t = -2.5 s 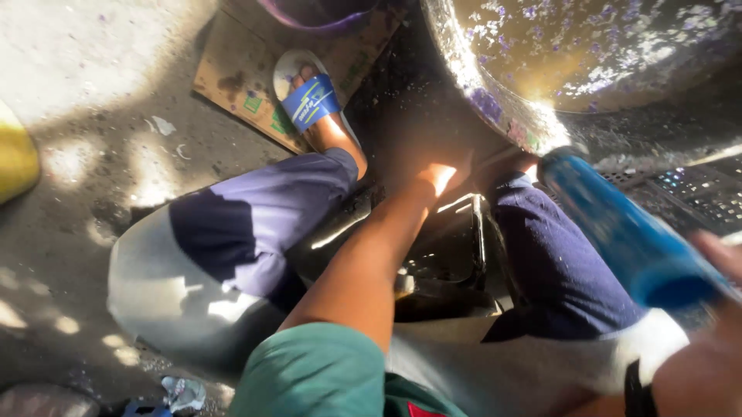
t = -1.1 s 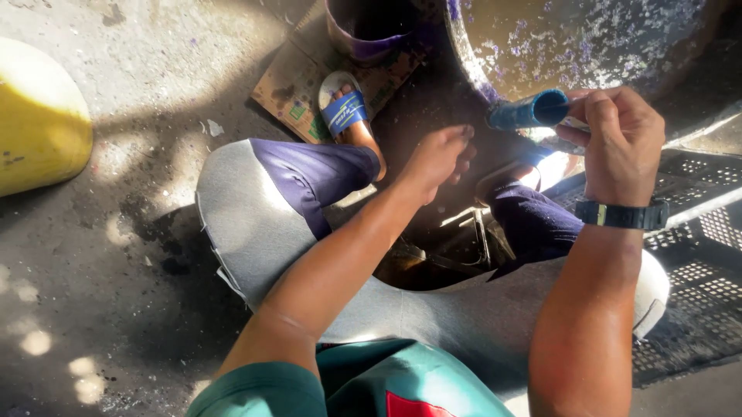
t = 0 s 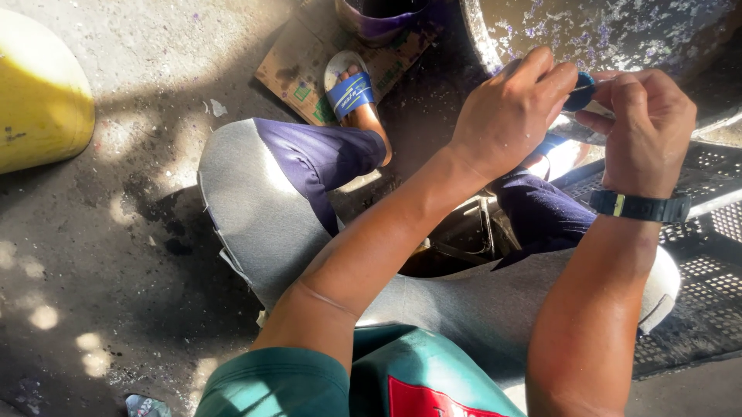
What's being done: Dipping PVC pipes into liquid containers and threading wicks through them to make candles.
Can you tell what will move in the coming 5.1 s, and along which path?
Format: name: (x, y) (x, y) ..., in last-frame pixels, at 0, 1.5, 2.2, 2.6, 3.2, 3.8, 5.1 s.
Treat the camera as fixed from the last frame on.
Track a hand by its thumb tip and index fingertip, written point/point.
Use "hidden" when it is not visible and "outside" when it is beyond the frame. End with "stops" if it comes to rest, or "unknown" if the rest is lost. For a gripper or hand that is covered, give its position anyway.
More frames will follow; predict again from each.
blue PVC pipe: (576, 91) (563, 91) (573, 60) (592, 57) (611, 62) (682, 62) (662, 64)
thin metal pin: (579, 88) (596, 71) (589, 58) (615, 67) (673, 53) outside outside
white wick string: hidden (591, 93) (588, 75) (611, 73) (618, 66) (719, 54) outside
left hand: (566, 87)/(557, 93) (557, 78)/(544, 90) (569, 60)/(544, 68) (591, 66)/(573, 64) (608, 96)/(575, 55) (605, 113)/(612, 5) (516, 60)/(539, 40)
right hand: (618, 85)/(600, 94) (559, 111)/(577, 105) (559, 83)/(589, 43) (560, 67)/(648, 13) (577, 71)/(655, 21) (635, 71)/outside (717, 86)/outside

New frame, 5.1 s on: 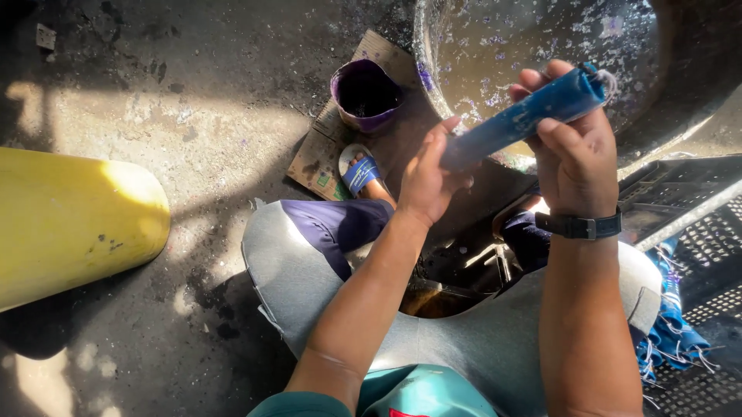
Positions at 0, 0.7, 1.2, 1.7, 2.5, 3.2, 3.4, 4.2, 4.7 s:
blue PVC pipe: (527, 117) (545, 111) (543, 100) (539, 110) (539, 104) (547, 105) stops
thin metal pin: (594, 74) (644, 65) (637, 72) (631, 79) (616, 41) hidden hidden hidden hidden
white wick string: (609, 83) (669, 53) (662, 93) (661, 94) (643, 37) (671, 78) (695, 57) (657, 67) (696, 80)
left hand: (439, 132)/(457, 117) (446, 139)/(453, 111) (447, 137)/(454, 111) (445, 141)/(455, 119) (447, 138)/(456, 117) (451, 133)/(463, 113) (455, 132)/(466, 112) (448, 134)/(456, 114) (452, 138)/(461, 115)
right hand: (542, 125)/(554, 68) (550, 105)/(572, 92) (533, 115)/(565, 70) (518, 117)/(547, 83) (529, 111)/(562, 77) (534, 119)/(577, 63) (542, 103)/(592, 80) (538, 107)/(583, 85) (534, 112)/(563, 81)

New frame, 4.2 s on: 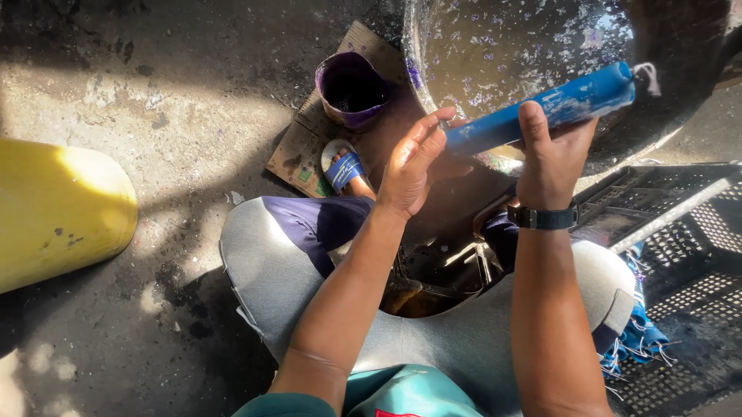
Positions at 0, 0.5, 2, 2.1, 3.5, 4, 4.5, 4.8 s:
blue PVC pipe: (540, 112) (546, 110) (529, 105) (516, 131) (511, 242) (480, 113) (501, 96) (502, 104)
thin metal pin: hidden hidden hidden hidden (638, 243) (607, 128) (584, 44) (574, 51)
white wick string: (649, 74) (688, 89) (648, 66) (642, 99) hidden (544, 36) (587, 50) (615, 59)
left hand: (444, 131)/(452, 110) (448, 135)/(456, 112) (425, 138)/(437, 116) (420, 156)/(434, 137) (403, 253)/(433, 231) (399, 164)/(419, 151) (405, 145)/(416, 126) (410, 150)/(426, 136)
right hand: (533, 108)/(576, 88) (532, 112)/(558, 83) (487, 143)/(510, 96) (464, 170)/(498, 100) (449, 270)/(497, 205) (452, 152)/(459, 92) (466, 142)/(489, 72) (463, 150)/(496, 73)

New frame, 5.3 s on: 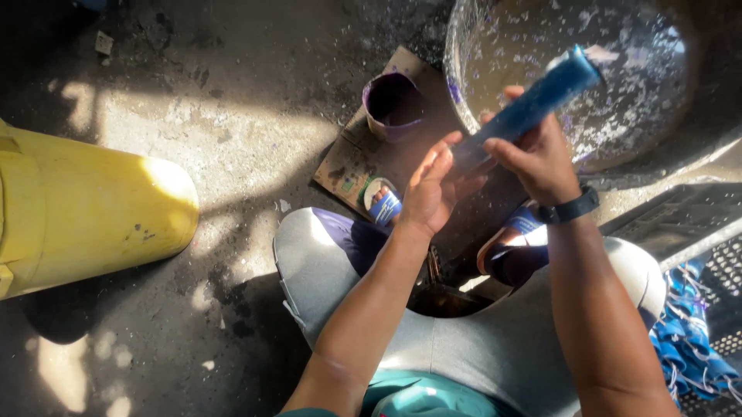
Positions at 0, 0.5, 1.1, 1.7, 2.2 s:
thin metal pin: (587, 50) (582, 48) (598, 65) (614, 81) (608, 79)
white wick string: (599, 54) (589, 26) (600, 33) (651, 52) (637, 42)
left hand: (447, 151)/(456, 135) (448, 150)/(458, 138) (442, 149)/(457, 142) (457, 164)/(445, 131) (469, 162)/(437, 127)
right hand: (482, 151)/(508, 94) (490, 137)/(526, 96) (482, 142)/(502, 91) (493, 127)/(507, 110) (496, 127)/(507, 110)

